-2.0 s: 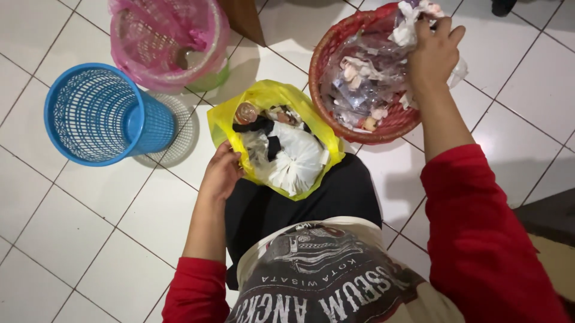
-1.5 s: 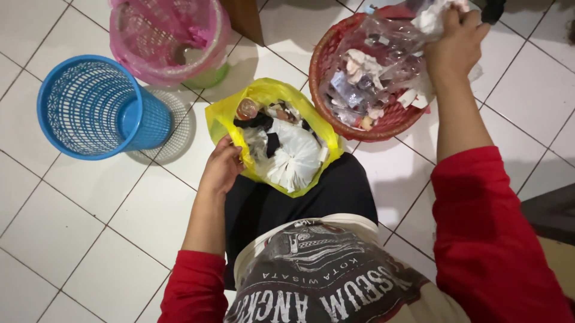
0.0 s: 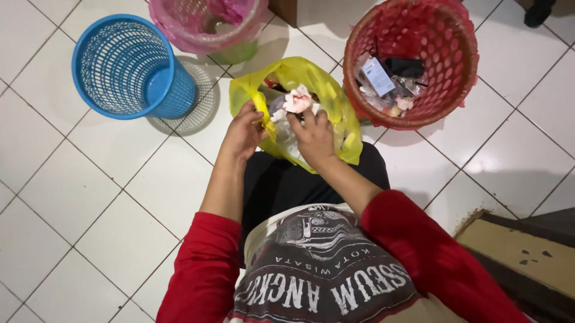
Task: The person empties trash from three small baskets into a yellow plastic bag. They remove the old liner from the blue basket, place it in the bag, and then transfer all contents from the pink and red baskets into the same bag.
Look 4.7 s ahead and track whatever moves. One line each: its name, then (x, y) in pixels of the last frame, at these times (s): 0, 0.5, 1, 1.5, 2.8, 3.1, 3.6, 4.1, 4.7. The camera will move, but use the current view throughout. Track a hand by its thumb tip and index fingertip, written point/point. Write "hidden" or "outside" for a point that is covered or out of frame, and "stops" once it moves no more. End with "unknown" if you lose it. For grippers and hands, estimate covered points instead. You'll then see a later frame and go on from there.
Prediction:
yellow plastic bag: (295, 111) (297, 106) (307, 108) (301, 107) (301, 108) (297, 106) (295, 101) (292, 110) (295, 101)
bunch of clear plastic and crumpled tissues: (295, 108) (291, 97) (298, 98) (310, 87) (310, 87) (310, 87) (310, 87) hidden hidden
bunch of blue carton, black packaging and clear wrap: (388, 77) (388, 77) (388, 77) (388, 77) (393, 80) (404, 66) (438, 40) (328, 46) (306, 90)
left hand: (259, 115)/(263, 98) (265, 126)/(268, 106) (270, 144)/(276, 132) (258, 139)/(264, 126) (267, 143)/(271, 136) (263, 135)/(269, 133) (264, 112)/(271, 111) (256, 103)/(265, 102) (263, 119)/(271, 121)
right hand: (300, 127)/(290, 113) (282, 118)/(270, 102) (313, 102)/(313, 92) (346, 78)/(350, 69) (389, 86)/(405, 61) (408, 72)/(433, 40) (448, 28)/outside (339, 51)/(377, 10) (303, 103)/(297, 86)

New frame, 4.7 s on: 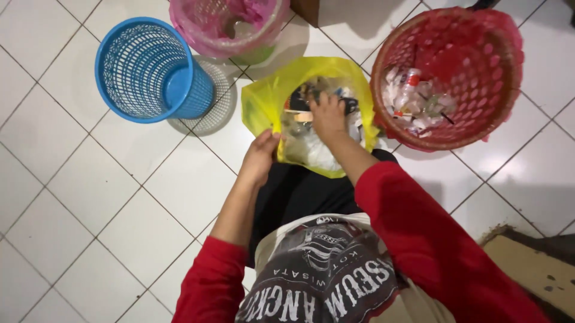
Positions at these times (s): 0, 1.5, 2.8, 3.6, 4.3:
clear plastic cup with straw: (435, 106) (423, 102) (297, 138) (280, 126) (280, 126)
wad of whitish plastic and paper: (402, 94) (402, 94) (402, 94) (408, 101) (402, 114)
left hand: (276, 134)/(284, 135) (278, 119)/(279, 117) (288, 162)/(291, 158) (274, 155)/(281, 156) (277, 152)/(284, 155)
right hand: (318, 114)/(312, 96) (388, 98)/(395, 85) (272, 130)/(271, 103) (378, 103)/(408, 72) (401, 105)/(405, 90)

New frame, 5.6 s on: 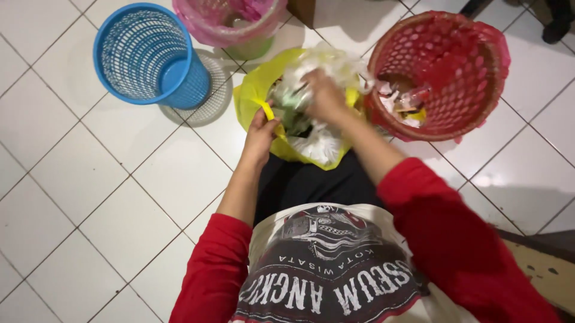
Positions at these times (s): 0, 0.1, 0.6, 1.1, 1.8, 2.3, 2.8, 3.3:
yellow plastic bag: (296, 109) (301, 105) (302, 102) (291, 106) (287, 96) (282, 107) (288, 108) (300, 96)
wad of whitish plastic and paper: (322, 77) (307, 87) (319, 89) (309, 87) (295, 95) (290, 106) (305, 97) (308, 98)
left hand: (277, 121)/(273, 102) (277, 122)/(273, 103) (284, 150)/(283, 137) (317, 125)/(310, 92) (319, 122)/(319, 97) (309, 131)/(312, 114) (318, 136)/(322, 119) (276, 121)/(271, 102)
right hand: (313, 110)/(306, 81) (301, 117)/(293, 98) (301, 116)/(299, 102) (316, 123)/(310, 94) (340, 120)/(343, 122) (335, 130)/(340, 131) (378, 132)/(372, 94) (367, 129)/(372, 111)

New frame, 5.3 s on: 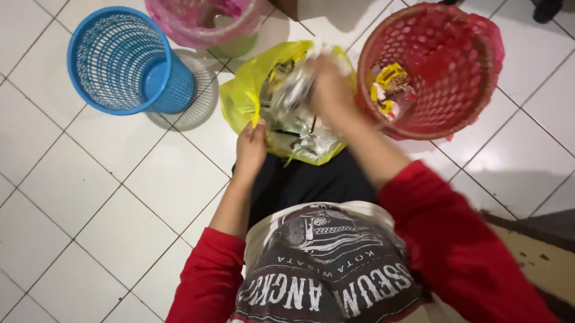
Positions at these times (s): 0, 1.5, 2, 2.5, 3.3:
yellow plastic bag: (287, 102) (293, 103) (301, 101) (282, 104) (283, 112)
left hand: (261, 121)/(265, 131) (264, 132)/(270, 137) (265, 135)/(270, 139) (245, 136)/(252, 141) (250, 148)/(256, 155)
right hand: (316, 85)/(312, 71) (283, 94)/(294, 66) (289, 100)/(293, 82) (379, 109)/(394, 100) (377, 124)/(381, 106)

